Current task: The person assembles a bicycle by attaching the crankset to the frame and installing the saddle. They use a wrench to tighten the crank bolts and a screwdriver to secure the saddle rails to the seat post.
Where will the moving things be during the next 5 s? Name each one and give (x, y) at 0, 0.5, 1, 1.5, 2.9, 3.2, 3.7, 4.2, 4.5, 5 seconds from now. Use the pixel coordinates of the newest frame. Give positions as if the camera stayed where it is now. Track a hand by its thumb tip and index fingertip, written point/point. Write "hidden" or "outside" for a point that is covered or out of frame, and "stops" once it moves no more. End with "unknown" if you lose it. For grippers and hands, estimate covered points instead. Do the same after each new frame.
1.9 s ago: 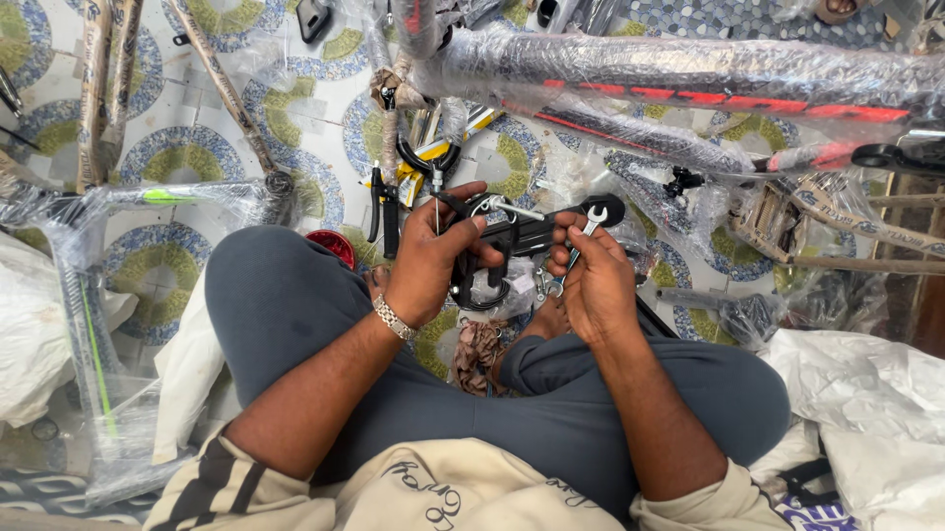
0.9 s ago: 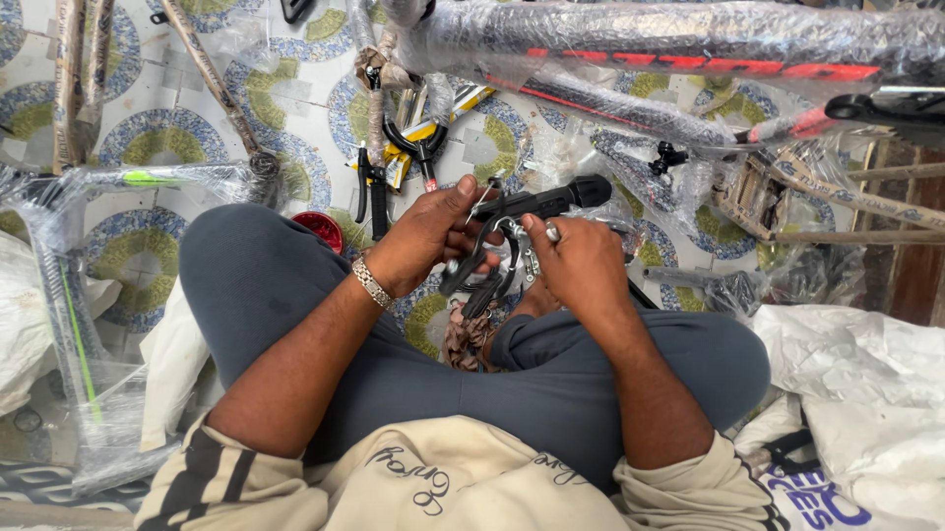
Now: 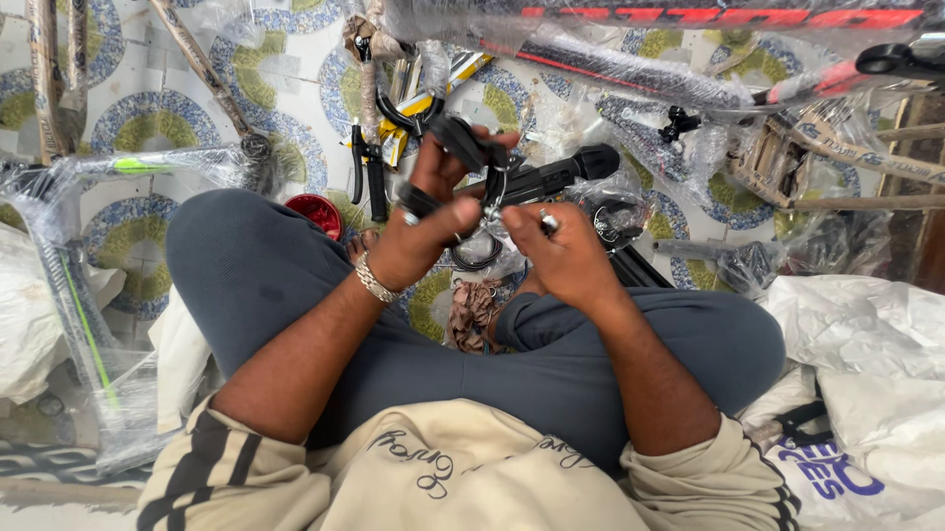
black caliper brake: (465, 177) (386, 154) (359, 153) (366, 131) (380, 119) (382, 118) (399, 119) (424, 124) (422, 125) (432, 131)
small silver wrench: (548, 227) (540, 191) hidden hidden hidden hidden hidden hidden hidden hidden
black plastic mudguard with orange accents: (532, 184) (532, 184) (532, 184) (532, 184) (511, 179) (632, 138) (790, 197) (743, 204) (727, 195) (706, 195)
left hand: (475, 216)/(480, 126) (278, 154)/(390, 85) (282, 136)/(352, 104) (301, 98)/(363, 98) (326, 104)/(367, 56) (311, 104)/(375, 40) (334, 117)/(400, 69) (381, 164)/(413, 87) (374, 132)/(407, 84) (394, 145)/(353, 103)
right hand: (515, 213)/(527, 249) (522, 179)/(532, 199) (487, 150)/(478, 147) (468, 143)/(464, 140) (482, 210)/(474, 150) (606, 173)/(649, 100) outside (861, 232)/(876, 141) (837, 211)/(826, 145) (819, 201)/(786, 157)

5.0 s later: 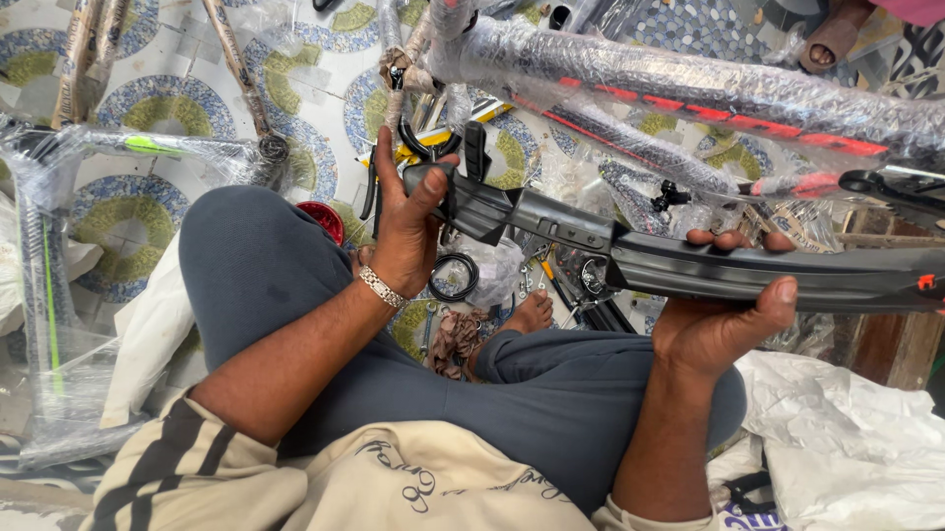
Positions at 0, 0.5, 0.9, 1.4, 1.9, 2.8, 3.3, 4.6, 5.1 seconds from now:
black caliper brake: (461, 170) (449, 161) (449, 164) (448, 163) (428, 154) (423, 134) (421, 135) (471, 200) (476, 209)
black plastic mudguard with orange accents: (694, 267) (684, 266) (680, 269) (677, 270) (650, 302) (641, 300) (561, 276) (574, 328) (584, 336)
left hand: (431, 177)/(387, 130) (407, 165)/(395, 130) (409, 163)/(413, 136) (392, 176)/(430, 145) (371, 155)/(422, 147) (348, 131)/(420, 119) (364, 115)/(412, 112) (408, 182)/(472, 181) (424, 186)/(486, 190)
right hand: (795, 289)/(767, 246) (774, 289)/(756, 242) (765, 292)/(756, 246) (748, 296)/(754, 249) (671, 338)/(749, 280) (643, 349)/(720, 295) (561, 345)/(535, 330) (464, 284)/(524, 230) (473, 292)/(526, 238)

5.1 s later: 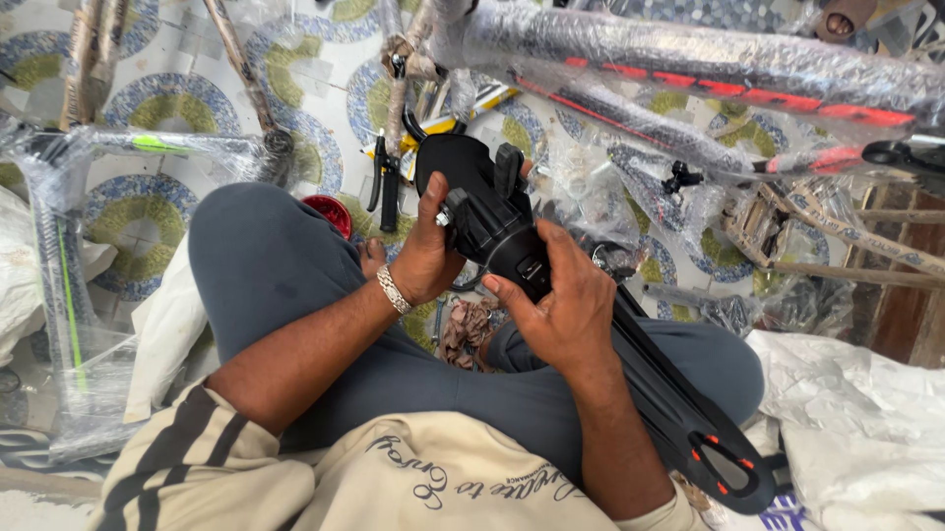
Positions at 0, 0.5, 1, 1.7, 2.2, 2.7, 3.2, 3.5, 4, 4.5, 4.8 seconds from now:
black caliper brake: (484, 196) (489, 203) (504, 211) (504, 206) (519, 204) (485, 168) (484, 172) (507, 184) (521, 169) stops
black plastic mudguard with orange accents: (598, 322) (606, 323) (606, 329) (611, 331) (626, 331) (715, 368) (710, 354) (660, 324) (640, 297) (612, 288) (608, 292)
left hand: (431, 174)/(494, 177) (448, 173)/(514, 170) (466, 186)/(508, 188) (464, 185)/(516, 186) (478, 247)/(519, 153) (500, 227)/(489, 124) (498, 227)/(483, 130) (507, 246)/(493, 138) (512, 169)/(520, 164) (504, 176)/(520, 167) (508, 181)/(526, 176)
right hand: (484, 280)/(537, 223) (485, 285)/(537, 229) (480, 275)/(546, 214) (480, 266)/(548, 215) (499, 277)/(556, 217) (548, 296)/(616, 224) (545, 261)/(637, 193) (508, 267)/(574, 198) (528, 233)/(558, 204) (506, 223)/(554, 185) (502, 225)/(556, 183)

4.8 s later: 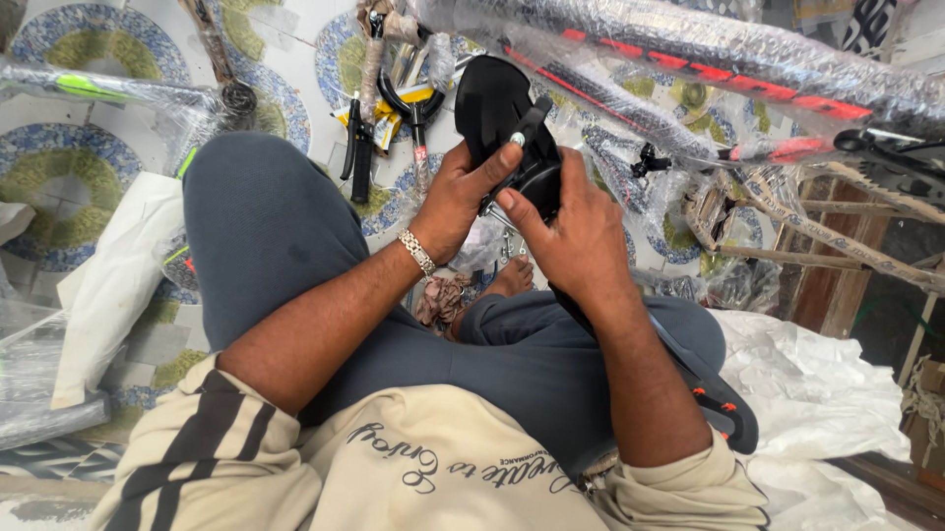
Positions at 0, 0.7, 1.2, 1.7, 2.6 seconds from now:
black caliper brake: (521, 145) (513, 122) (511, 126) (447, 104) (461, 116)
black plastic mudguard with orange accents: (600, 265) (600, 267) (594, 263) (704, 236) (589, 284)
left hand: (510, 150)/(519, 148) (495, 115)/(510, 118) (492, 140)/(512, 133) (420, 93)/(473, 73) (437, 110)/(473, 56)
right hand: (502, 196)/(553, 156) (497, 206)/(549, 160) (488, 200)/(553, 150) (597, 165)/(691, 108) (524, 255)/(562, 219)

